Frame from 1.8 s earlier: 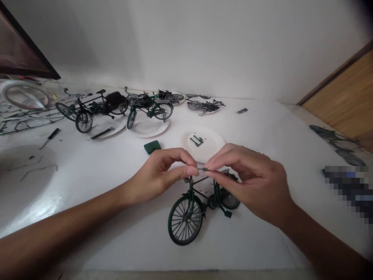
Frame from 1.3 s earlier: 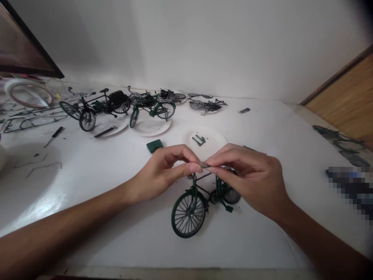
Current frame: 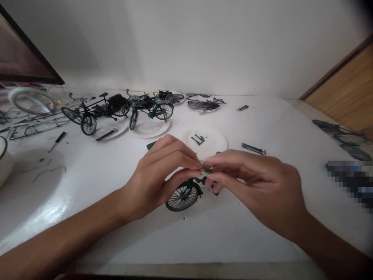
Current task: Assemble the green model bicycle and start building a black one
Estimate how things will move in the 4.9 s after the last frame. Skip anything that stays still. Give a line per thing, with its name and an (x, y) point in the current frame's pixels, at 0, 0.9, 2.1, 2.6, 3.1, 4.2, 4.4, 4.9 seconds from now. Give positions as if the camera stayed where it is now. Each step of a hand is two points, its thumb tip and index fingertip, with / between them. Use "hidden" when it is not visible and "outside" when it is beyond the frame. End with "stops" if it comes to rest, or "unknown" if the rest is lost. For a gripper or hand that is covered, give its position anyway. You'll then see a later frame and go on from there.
green model bicycle: (197, 184) (206, 181) (214, 172) (215, 171) (208, 177) (201, 164) (202, 162) (205, 165)
left hand: (202, 174)/(204, 176) (197, 177)/(205, 177) (203, 188)/(221, 158) (201, 184)/(220, 163) (199, 179)/(205, 172) (187, 158)/(186, 157) (188, 159)/(187, 157) (193, 162)/(196, 160)
right hand: (211, 174)/(207, 166) (214, 183)/(208, 164) (217, 167)/(216, 175) (214, 169)/(211, 171) (213, 176)/(209, 174) (205, 135)/(198, 138) (203, 139)/(202, 140) (213, 132)/(206, 134)

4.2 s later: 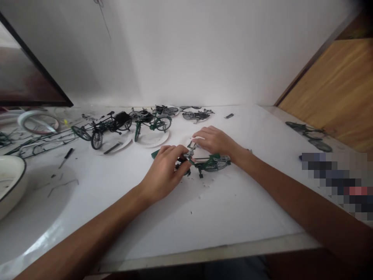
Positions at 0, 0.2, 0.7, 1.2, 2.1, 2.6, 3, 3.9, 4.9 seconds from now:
green model bicycle: (202, 163) (202, 162) (205, 164) (206, 171) (208, 174) (209, 174) (213, 178) (200, 162) (205, 185)
left hand: (190, 160)/(189, 159) (191, 161)/(190, 159) (195, 162)/(197, 161) (195, 160)/(189, 140) (198, 165)/(200, 146) (196, 166)/(200, 149) (199, 170)/(207, 151) (191, 155)/(194, 140) (192, 156)/(200, 146)
right hand: (201, 141)/(195, 144) (200, 144)/(199, 145) (208, 138)/(202, 139) (210, 153)/(208, 153) (208, 153)/(206, 153) (207, 154)/(205, 153) (209, 155)/(206, 156) (204, 173)/(196, 163) (203, 161)/(206, 177)

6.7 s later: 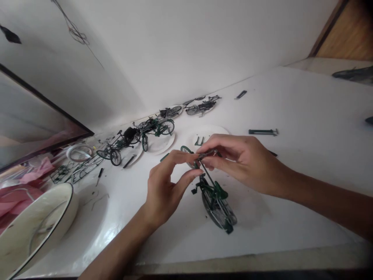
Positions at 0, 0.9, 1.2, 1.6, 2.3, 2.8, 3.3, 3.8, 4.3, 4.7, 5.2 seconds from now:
green model bicycle: (207, 188) (199, 199) (204, 191) (192, 183) (194, 183) (197, 183) (194, 164) (230, 106) (227, 113) (216, 120) (213, 121)
green U-shaped kickstand: (199, 141) (199, 141) (199, 141) (199, 141) (199, 141) (199, 141) (199, 141) (199, 141) (187, 139) (175, 138) (191, 150)
left hand: (199, 173)/(198, 161) (196, 169)/(194, 157) (190, 160)/(187, 155) (177, 147)/(172, 145) (190, 165)/(190, 154) (190, 169)/(190, 159) (179, 159)/(177, 136) (198, 150)/(199, 145) (191, 142)/(200, 139) (172, 145)/(180, 138) (188, 151)/(194, 147)
right hand: (202, 160)/(198, 155) (201, 171)/(189, 159) (200, 166)/(191, 152) (202, 181)/(194, 176) (203, 182)/(194, 176) (207, 192)/(196, 185) (202, 185)/(190, 171) (219, 125)/(219, 114) (214, 136)/(215, 123) (208, 142)/(210, 131) (207, 144)/(208, 135)

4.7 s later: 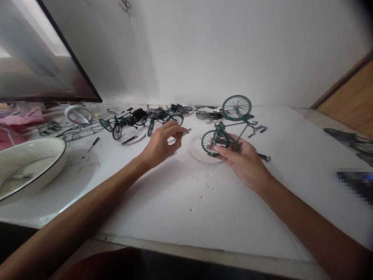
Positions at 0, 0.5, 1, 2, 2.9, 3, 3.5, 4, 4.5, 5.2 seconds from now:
green model bicycle: (228, 128) (226, 128) (225, 130) (225, 130) (225, 174) (226, 180) (222, 192) (220, 194) (221, 191) (216, 192)
green U-shaped kickstand: (187, 131) (199, 146) (203, 148) (211, 151) (204, 153) (203, 153) (200, 154) stops
left hand: (180, 137)/(189, 134) (195, 147)/(201, 145) (197, 151)/(203, 150) (202, 157)/(209, 154) (198, 159)/(199, 160) (198, 158)/(199, 158) (197, 161)/(200, 158) (198, 159)/(199, 157) (199, 156)/(198, 155) (198, 160)/(200, 159)
right hand: (215, 145)/(218, 136) (214, 146)/(216, 139) (213, 149)/(213, 143) (213, 149)/(223, 138) (214, 168)/(208, 164) (213, 167)/(209, 162) (215, 169)/(210, 170) (215, 167)/(210, 171) (216, 167)/(209, 168) (213, 168)/(204, 159)

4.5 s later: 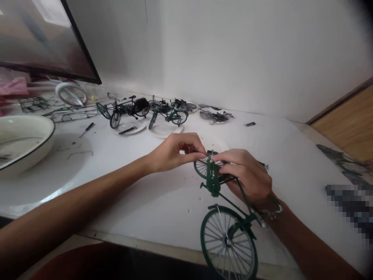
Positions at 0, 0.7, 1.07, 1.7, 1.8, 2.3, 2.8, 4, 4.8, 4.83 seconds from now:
green model bicycle: (226, 198) (222, 199) (219, 200) (240, 142) (233, 136) (179, 107) (174, 114) (188, 131) stops
green U-shaped kickstand: (210, 155) (208, 157) (207, 157) (206, 163) (207, 164) hidden hidden hidden hidden hidden
left hand: (206, 158)/(205, 158) (205, 163)/(206, 162) (205, 163)/(206, 163) (203, 160)/(202, 158) (205, 163)/(201, 160) (195, 131)/(193, 135) (195, 133)/(194, 137) (210, 151)/(205, 152) unknown
right hand: (221, 172)/(217, 173) (219, 172)/(215, 164) (220, 174)/(214, 167) (211, 161)/(223, 144) (212, 161)/(225, 143) (230, 147)/(227, 144) (216, 144)/(211, 147) (219, 147)/(217, 152) (230, 143)/(223, 146) (231, 142)/(225, 144)

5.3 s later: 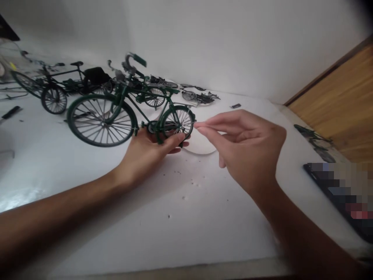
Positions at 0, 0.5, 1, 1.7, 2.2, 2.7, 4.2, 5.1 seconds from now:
green model bicycle: (147, 115) (146, 122) (150, 128) (154, 126) (158, 129) (156, 126) (158, 129) (156, 129)
green U-shaped kickstand: (182, 143) hidden hidden (184, 149) (185, 152) stops
tiny screw: (195, 125) (185, 129) (184, 131) (185, 136) (187, 140) stops
left hand: (188, 132)/(184, 135) (188, 133)/(184, 138) (188, 134)/(181, 139) (186, 141)/(184, 144) (189, 143)/(188, 142) (190, 144)/(189, 145) stops
right hand: (202, 124)/(207, 127) (188, 128)/(194, 131) (186, 129)/(191, 132) (187, 137)/(189, 126) (188, 138)/(190, 127) (190, 138)/(191, 126) (189, 138)/(207, 145) (190, 141)/(197, 141)

